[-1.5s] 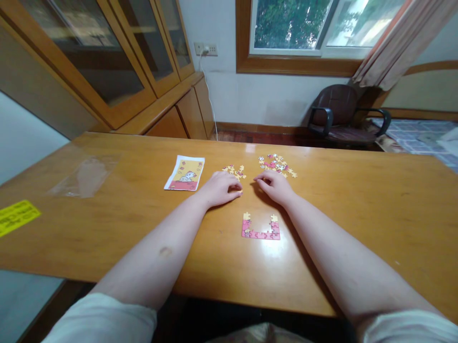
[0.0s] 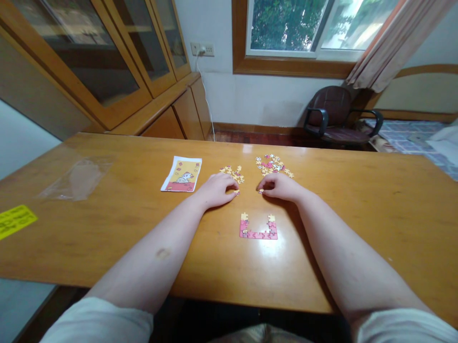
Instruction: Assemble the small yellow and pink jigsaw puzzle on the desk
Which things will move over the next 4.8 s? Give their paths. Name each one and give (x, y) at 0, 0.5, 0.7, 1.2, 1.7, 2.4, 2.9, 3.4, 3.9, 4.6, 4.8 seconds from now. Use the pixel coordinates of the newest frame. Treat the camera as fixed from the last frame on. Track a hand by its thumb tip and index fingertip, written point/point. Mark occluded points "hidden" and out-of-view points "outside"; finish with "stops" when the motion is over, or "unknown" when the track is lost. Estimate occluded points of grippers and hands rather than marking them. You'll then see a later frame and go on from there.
yellow patterned puzzle piece: hidden hidden hidden hidden (234, 173) (260, 181) (264, 190) stops
left hand: (237, 193)/(238, 191) (236, 187)/(237, 186) (228, 171)/(229, 173) (237, 172)/(235, 172) (235, 173)/(234, 173) (256, 180)/(257, 180) (259, 187)/(261, 183) (260, 193)/(266, 192) stops
right hand: (264, 193)/(258, 190) (268, 189)/(266, 187) (269, 189)/(266, 189) (274, 181)/(272, 183) (271, 182)/(270, 186) (263, 187)/(267, 182) (270, 192)/(272, 190) (271, 195)/(270, 193) (270, 195)/(270, 193) (269, 194)/(268, 193) (267, 192)/(266, 189)

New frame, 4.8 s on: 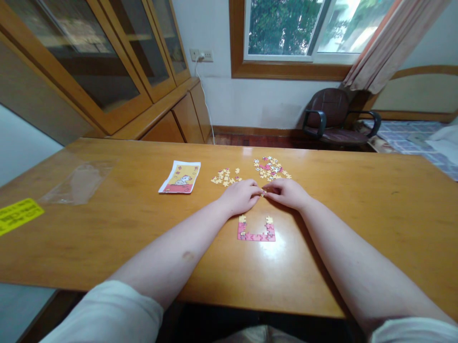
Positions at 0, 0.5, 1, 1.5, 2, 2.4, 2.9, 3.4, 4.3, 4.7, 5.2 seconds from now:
yellow puzzle piece: hidden hidden hidden hidden hidden hidden hidden hidden hidden (234, 180) (254, 185)
left hand: (259, 197)/(265, 195) (211, 164)/(213, 164) (213, 174)/(217, 172) (237, 182)/(237, 167) (235, 180)/(237, 177) (240, 193)/(239, 193) (235, 180)/(244, 178) (243, 189)/(253, 188) (226, 174)/(228, 174) (236, 182)/(236, 181) (251, 186)/(254, 182)

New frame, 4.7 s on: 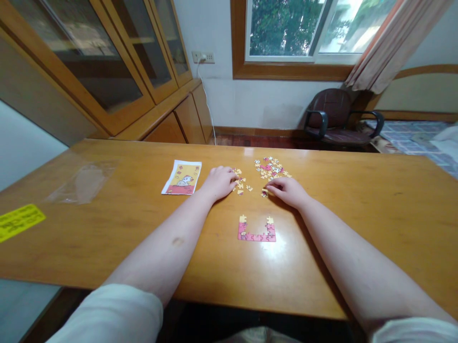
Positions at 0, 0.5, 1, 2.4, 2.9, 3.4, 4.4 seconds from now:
yellow puzzle piece: (235, 180) (254, 185) (262, 189) (264, 191) stops
left hand: (237, 182)/(237, 181) (252, 186)/(254, 182) (257, 189)/(259, 185) (261, 199)/(262, 200) (261, 201)/(263, 202) (242, 179)/(244, 179) (250, 191)/(249, 190)
right hand: (267, 188)/(266, 191) (267, 189)/(266, 186) (265, 192)/(265, 189) (271, 203)/(270, 200) (271, 200)/(270, 200) (269, 198)/(267, 193) (271, 188)/(270, 188)

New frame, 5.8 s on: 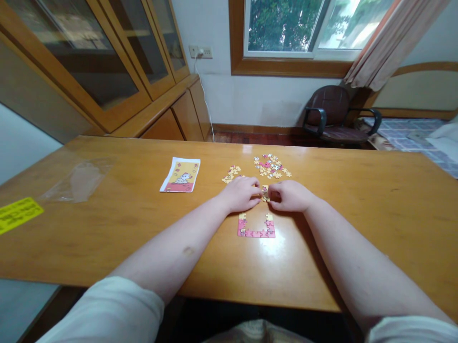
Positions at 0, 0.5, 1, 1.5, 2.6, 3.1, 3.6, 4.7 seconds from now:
left hand: (260, 200)/(261, 198) (260, 202)/(261, 201) (260, 203)/(261, 203) (260, 203)/(261, 201) (259, 204)/(262, 201) (228, 167)/(230, 167) (219, 170)/(221, 172) (225, 169)/(232, 163)
right hand: (273, 203)/(272, 200) (272, 199)/(273, 197) (271, 197)/(276, 195) (269, 195)/(276, 195) (269, 190)/(268, 189) (270, 184)/(269, 185) stops

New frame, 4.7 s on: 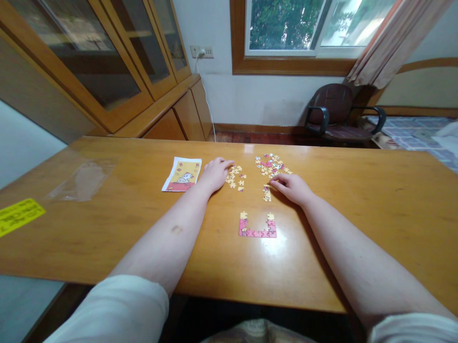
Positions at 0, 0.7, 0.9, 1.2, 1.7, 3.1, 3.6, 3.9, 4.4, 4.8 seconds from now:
yellow puzzle piece with pink mark: (240, 189) (240, 189) (240, 189) (240, 189) (240, 189) (240, 189) (252, 198) stops
left hand: (227, 168)/(234, 162) (223, 170)/(229, 167) (220, 170)/(229, 169) (225, 170)/(229, 169) (225, 172)/(226, 171) (246, 195)/(243, 197) (253, 200)/(252, 197) (251, 192)/(252, 190) (248, 188)/(255, 190) (250, 198)/(251, 198)

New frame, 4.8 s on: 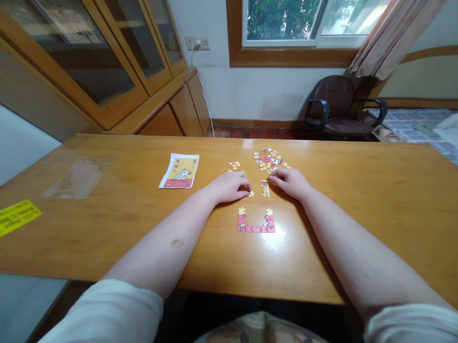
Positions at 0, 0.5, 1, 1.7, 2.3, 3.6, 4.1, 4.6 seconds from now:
left hand: (249, 194)/(250, 193) (231, 167)/(235, 168) (229, 167)/(232, 168) (217, 160)/(221, 158) (223, 164)/(228, 164) stops
right hand: (270, 178)/(269, 181) (270, 178)/(269, 181) (270, 178)/(270, 181) (270, 179)/(270, 182) (275, 183)/(277, 187) (268, 195)/(270, 199) (277, 172)/(279, 167) (282, 171)/(282, 171)

